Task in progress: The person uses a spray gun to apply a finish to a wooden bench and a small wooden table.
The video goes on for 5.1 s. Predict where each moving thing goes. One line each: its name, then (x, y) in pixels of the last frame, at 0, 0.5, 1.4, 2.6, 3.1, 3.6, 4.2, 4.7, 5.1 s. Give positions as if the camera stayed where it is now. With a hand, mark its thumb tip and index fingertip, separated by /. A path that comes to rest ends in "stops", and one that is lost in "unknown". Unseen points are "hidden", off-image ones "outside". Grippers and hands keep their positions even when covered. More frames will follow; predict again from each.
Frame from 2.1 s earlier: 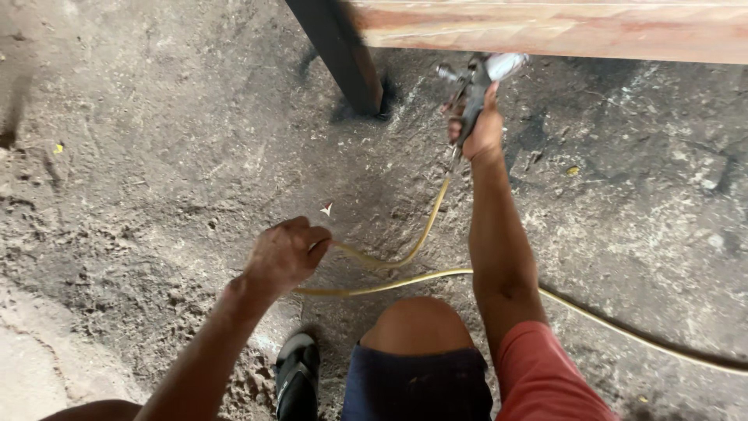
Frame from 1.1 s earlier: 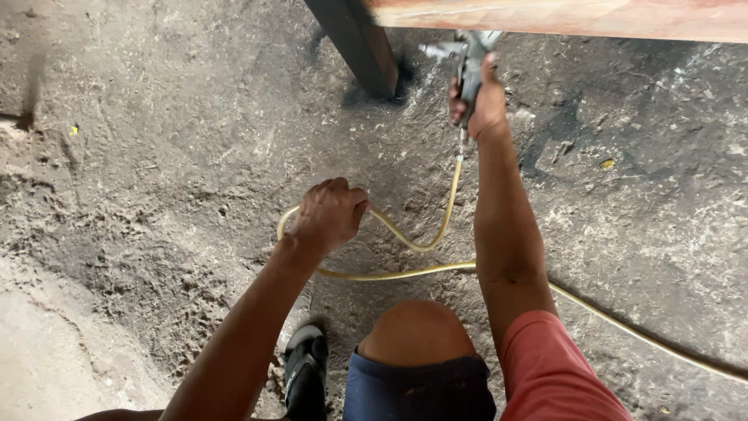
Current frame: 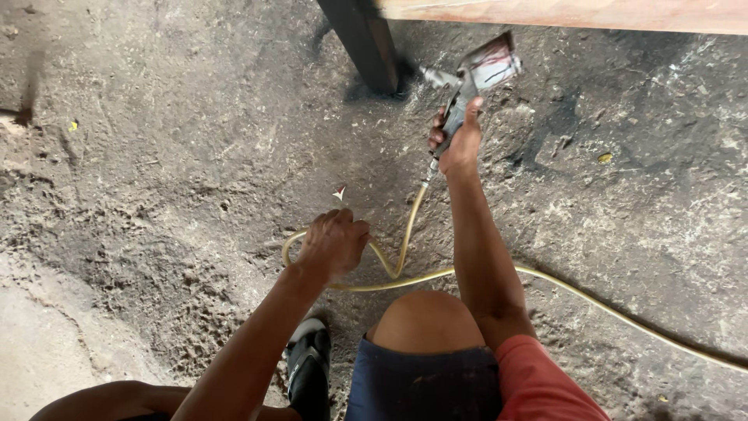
metal spray gun with paint cup: (470, 85) (459, 105) (453, 112) (405, 23) outside outside (415, 64) (501, 112) (414, 107)
yellow air hose: (376, 287) (372, 295) (362, 310) (354, 320) (340, 323) (357, 299) (339, 299) (355, 297) (353, 304)
left hand: (369, 237)/(361, 239) (373, 239)/(365, 244) (363, 266)/(357, 267) (326, 284)/(309, 272) (303, 278)/(300, 268) (304, 261)/(304, 255) (311, 259)/(310, 257) (322, 274)/(316, 268) (324, 286)/(317, 281)
right hand: (482, 99)/(447, 118) (468, 116)/(435, 133) (454, 134)/(427, 147) (395, 122)/(424, 101) (361, 105)/(400, 74) (365, 151)/(414, 92) (403, 138)/(434, 122) (452, 165)/(469, 151) (406, 167)/(425, 158)

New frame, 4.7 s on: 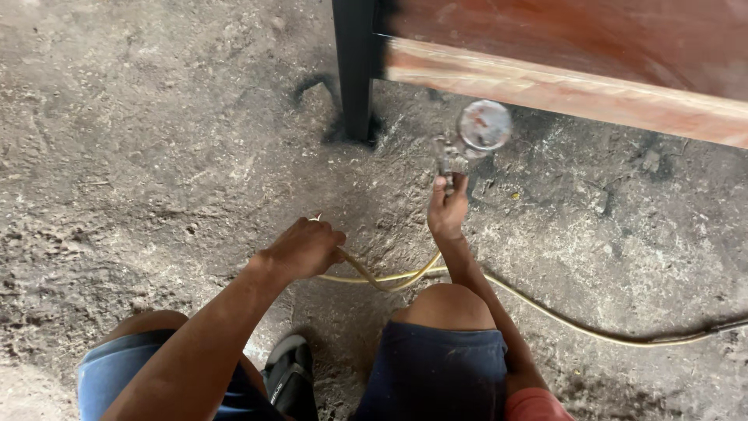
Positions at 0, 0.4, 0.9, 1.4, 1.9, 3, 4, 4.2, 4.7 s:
metal spray gun with paint cup: (467, 146) (405, 140) (438, 88) (737, 90) outside hidden hidden hidden hidden
yellow air hose: (368, 281) (363, 290) (399, 255) (436, 275) (604, 229) hidden hidden outside outside
left hand: (340, 261)/(331, 259) (339, 274)/(328, 273) (388, 205)/(367, 200) (352, 238)/(350, 228) (481, 215)/(504, 207) unknown
right hand: (437, 180)/(441, 175) (400, 183)/(407, 180) (430, 144)/(434, 131) (644, 134)/(636, 141) outside unknown

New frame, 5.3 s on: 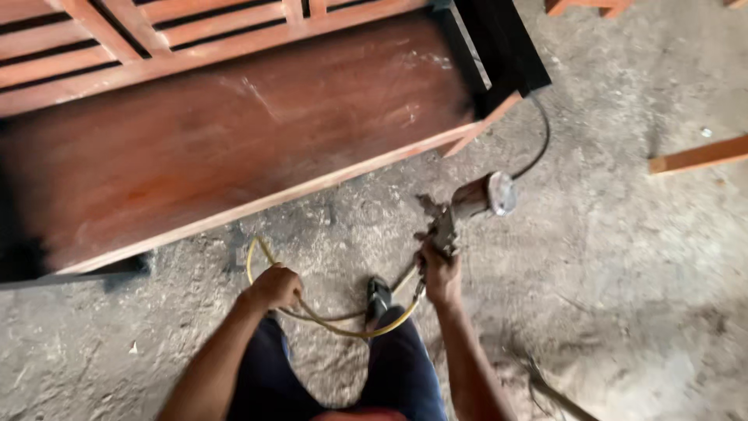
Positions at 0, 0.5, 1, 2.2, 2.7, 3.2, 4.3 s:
metal spray gun with paint cup: (458, 210) (392, 221) (448, 195) (460, 185) (458, 181) (465, 179) (456, 166)
yellow air hose: (306, 316) (257, 292) (323, 251) (332, 230) (332, 228) (335, 226) (336, 218)
left hand: (296, 303)/(296, 298) (308, 307)/(305, 304) (319, 256)/(313, 251) (360, 233)/(361, 232) (361, 232)/(362, 233) (363, 228)/(363, 227) (367, 223)/(366, 221)
right hand: (426, 242)/(422, 234) (387, 273)/(383, 265) (437, 222)/(425, 216) (443, 197)/(449, 202) (440, 194)/(447, 199) (447, 193)/(453, 196) (440, 180)/(444, 184)

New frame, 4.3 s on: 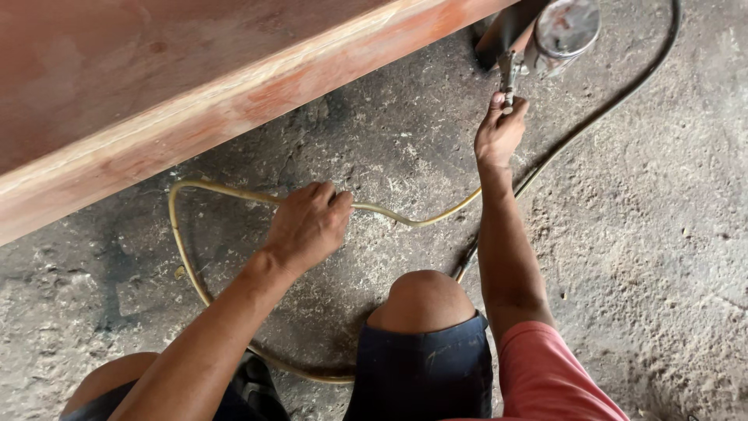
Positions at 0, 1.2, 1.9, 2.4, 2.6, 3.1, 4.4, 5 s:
metal spray gun with paint cup: (535, 56) (523, 67) (575, 45) (522, 85) (536, 89) (590, 53) (651, 55) (570, 65)
yellow air hose: (269, 200) (262, 198) (264, 198) (271, 199) (262, 198) (261, 207) (254, 219) (259, 215)
left hand: (347, 205)/(345, 200) (343, 203)/(339, 206) (342, 202)/(340, 195) (348, 204)/(344, 207) (339, 200)/(335, 200) (337, 213)/(336, 203) (337, 222)/(331, 213) (350, 229)/(342, 222)
right hand: (498, 93)/(505, 105) (489, 101)/(497, 111) (529, 86)/(537, 94) (491, 116)/(499, 130) (499, 115)/(501, 127) (542, 87)/(539, 84) (593, 104)/(587, 98) (533, 109)/(543, 117)

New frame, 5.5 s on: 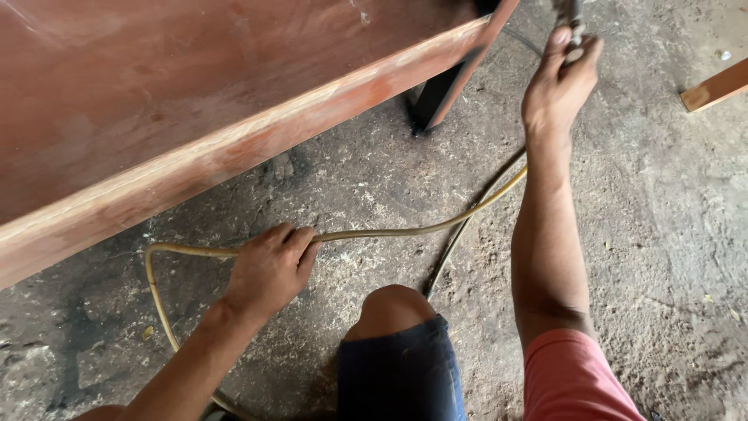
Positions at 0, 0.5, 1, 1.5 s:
metal spray gun with paint cup: (569, 14) (556, 50) outside (617, 7)
yellow air hose: (228, 251) (225, 252) (343, 190) (356, 193)
left hand: (315, 246)/(308, 239) (312, 247)/(305, 239) (328, 199)/(317, 186) (341, 203)/(331, 190)
right hand: (563, 35)/(561, 46) (530, 93)/(524, 95) (591, 24)/(566, 25) (603, 52)/(579, 42)

